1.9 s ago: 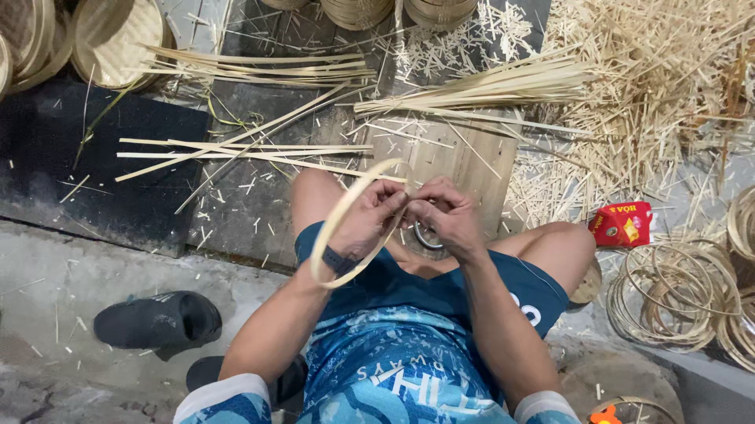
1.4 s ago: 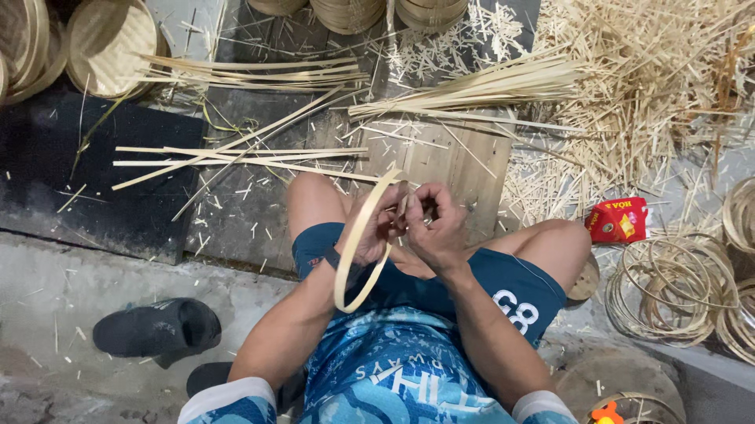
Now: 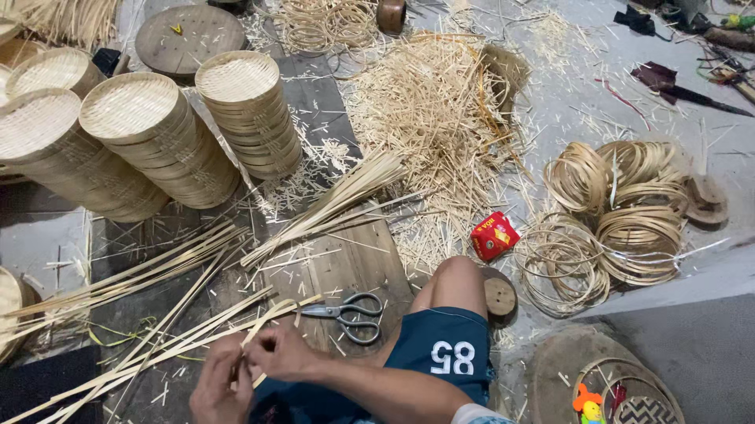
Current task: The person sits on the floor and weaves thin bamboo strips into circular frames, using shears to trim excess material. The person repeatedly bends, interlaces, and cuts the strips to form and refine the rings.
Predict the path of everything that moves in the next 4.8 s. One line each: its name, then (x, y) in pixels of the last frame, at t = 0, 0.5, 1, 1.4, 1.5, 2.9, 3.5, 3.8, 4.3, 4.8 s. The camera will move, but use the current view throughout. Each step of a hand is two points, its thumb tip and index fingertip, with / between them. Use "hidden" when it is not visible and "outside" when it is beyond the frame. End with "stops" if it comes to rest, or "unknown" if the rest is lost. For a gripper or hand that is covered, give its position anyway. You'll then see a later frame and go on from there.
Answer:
bamboo ring: (267, 330) (255, 343) (230, 338) (221, 332) (242, 317) (272, 307) (297, 339) (305, 338) hidden hidden
metal shears: (342, 314) (342, 314) (335, 316) (343, 335) (330, 331) (360, 298) (351, 312) stops
flat bamboo strip: (201, 343) (201, 343) (201, 343) (201, 343) (201, 343) (201, 343) (201, 343) (201, 343) (201, 343) (222, 349)
left hand: (245, 360)/(241, 351) (223, 358)/(217, 349) (215, 351)/(215, 343) (180, 339)/(199, 342) (202, 335)/(212, 330) (235, 324)/(242, 318) (246, 319)/(250, 339) (248, 316)/(250, 330) (244, 363)/(241, 359) (265, 350)/(262, 343)
right hand: (249, 351)/(256, 364) (297, 345)/(305, 340) (358, 328)/(350, 307) (336, 348)/(349, 339) (328, 353)/(340, 336) (348, 321)/(368, 314) (310, 277)/(308, 302) (310, 284)/(322, 305) (344, 195)/(337, 197) (372, 264)/(374, 263)

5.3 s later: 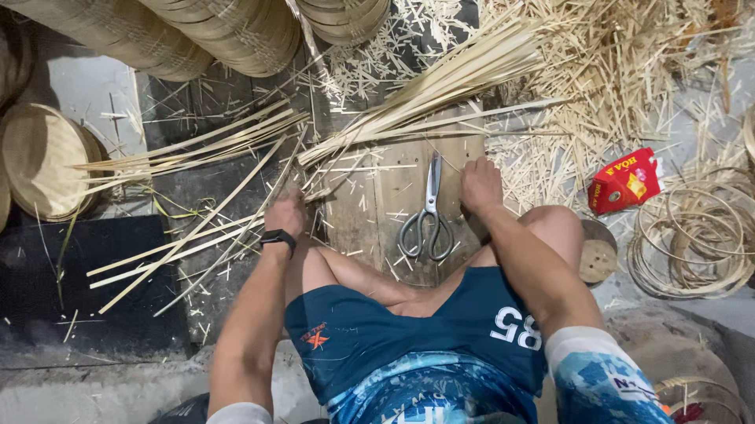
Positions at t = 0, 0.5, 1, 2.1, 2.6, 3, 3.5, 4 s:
flat bamboo strip: (281, 214) (250, 248) (297, 276) (294, 323) stops
thin bamboo binding strip: (466, 118) (466, 118) (464, 122) (465, 209) (468, 223) (468, 225) (479, 228) (404, 240)
left hand: (298, 199)/(300, 195) (303, 207)/(301, 201) (343, 244)/(340, 237) (434, 248)/(436, 237) (435, 257)/(434, 248) (429, 257)/(429, 250) (436, 264)/(438, 257) (379, 277)/(380, 271)
right hand: (463, 171)/(469, 168) (566, 136)/(562, 133) (472, 111)/(473, 118) (471, 228)/(469, 217) (444, 247)/(444, 243) (442, 252)/(442, 248) (447, 252)/(443, 243) (512, 180)/(507, 175)

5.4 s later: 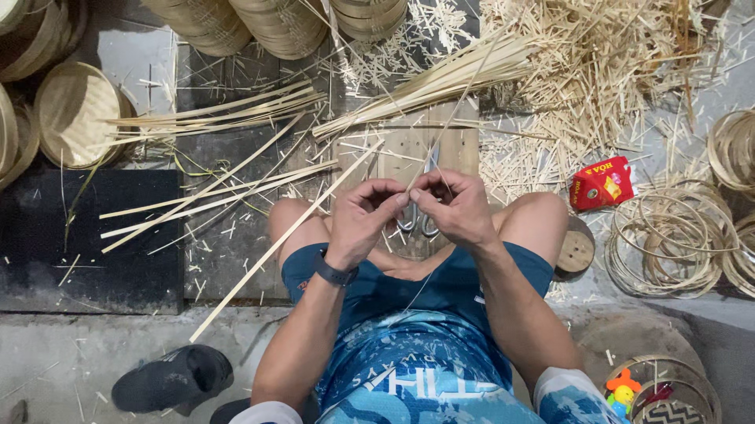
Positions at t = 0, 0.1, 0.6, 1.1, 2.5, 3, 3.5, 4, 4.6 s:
flat bamboo strip: (285, 237) (285, 237) (285, 237) (285, 237) (285, 237) (285, 237) (322, 176) (425, 178) (478, 214)
thin bamboo binding strip: (427, 165) (429, 165) (438, 167) (439, 169) (407, 207) hidden hidden hidden hidden
left hand: (402, 198)/(403, 190) (403, 199)/(403, 191) (404, 202)/(405, 195) (407, 199)/(407, 192) (398, 225)/(400, 226) (376, 256)/(372, 254) (301, 209)/(293, 200) (330, 209)/(326, 201) (289, 202)/(289, 206)
right hand: (415, 193)/(415, 192) (414, 195)/(415, 194) (415, 199)/(417, 197) (419, 196)/(421, 196) (409, 180)/(403, 182) (487, 80)/(485, 89) (568, 50)/(547, 52) (552, 96)/(534, 82) (723, 118)/(689, 91)

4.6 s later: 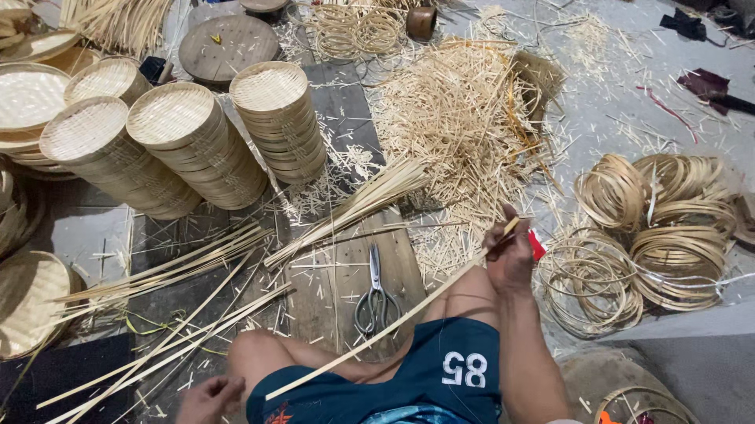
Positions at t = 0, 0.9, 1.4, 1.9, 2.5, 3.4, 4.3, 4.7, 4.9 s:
flat bamboo strip: (395, 324) (391, 345) (349, 330) (242, 391) (218, 388) (235, 415) (245, 307) (230, 293) (236, 300)
thin bamboo binding strip: hidden hidden hidden hidden hidden hidden hidden (298, 315) (291, 267)
left hand: (240, 381)/(240, 386) (289, 392)/(294, 378) (231, 360)/(224, 351) (107, 402)/(133, 382) (228, 377)/(238, 383) (249, 395)/(254, 407) (240, 353)/(248, 342) (239, 325)/(250, 326) (280, 307)/(287, 299)
right hand: (529, 221)/(504, 211) (455, 231)/(466, 257) (516, 194)/(501, 217) (299, 275)/(298, 256) (259, 368)/(236, 378) (265, 391)/(254, 386) (279, 311)/(281, 305) (330, 308)/(330, 303) (322, 312)/(316, 296)

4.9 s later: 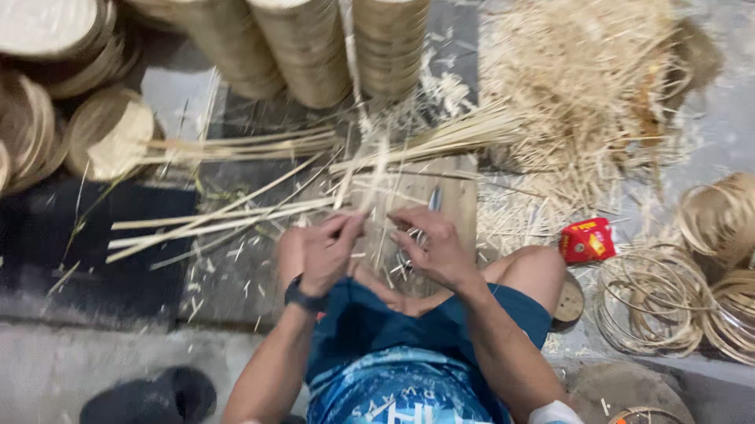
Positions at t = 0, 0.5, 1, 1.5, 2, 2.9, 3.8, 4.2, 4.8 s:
flat bamboo strip: (344, 194) (375, 186) (380, 190) (427, 223) (369, 222) (394, 215) (379, 203) (334, 170) (358, 239)
thin bamboo binding strip: (377, 183) (390, 224) (392, 230) (392, 215) (395, 194) hidden (354, 232) hidden hidden
left hand: (357, 217)/(364, 212) (357, 226)/(369, 222) (362, 229)/(373, 229) (395, 254)/(408, 253) (391, 246)/(395, 243) (390, 262)/(397, 257) (349, 219)/(363, 210) (336, 207)/(344, 206) (372, 229)/(372, 228)
right hand: (396, 237)/(396, 219) (405, 231)/(404, 227) (413, 235)/(412, 234) (385, 214)/(388, 213) (397, 231)/(396, 229) (400, 257)/(391, 249) (396, 236)/(388, 231) (431, 223)/(415, 226) (386, 252)/(378, 246)

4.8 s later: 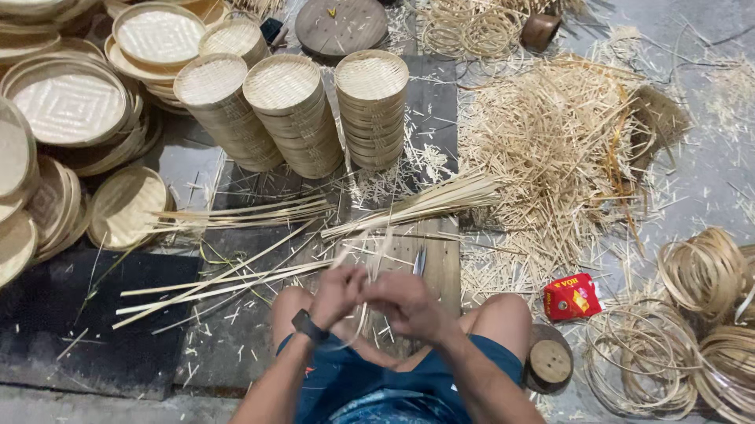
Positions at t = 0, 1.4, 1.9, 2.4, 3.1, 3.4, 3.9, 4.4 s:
flat bamboo strip: (352, 289) (396, 255) (383, 324) (396, 318) (412, 304) (390, 300) (387, 315) (408, 252)
thin bamboo binding strip: hidden hidden (390, 254) (382, 262) (372, 271) hidden hidden hidden
left hand: (366, 276)/(367, 275) (362, 240)/(364, 235) (358, 252)/(382, 258) (397, 286)/(402, 282) (402, 279)/(403, 268) (405, 276)/(408, 268) (401, 267)/(409, 273) (404, 268)/(402, 255)
right hand: (376, 302)/(368, 296) (478, 259)/(479, 257) (394, 250)/(394, 250) (445, 206)/(441, 187) (397, 274)/(393, 270) (419, 261)/(423, 257) (414, 283)/(413, 283) (417, 264)/(413, 281)

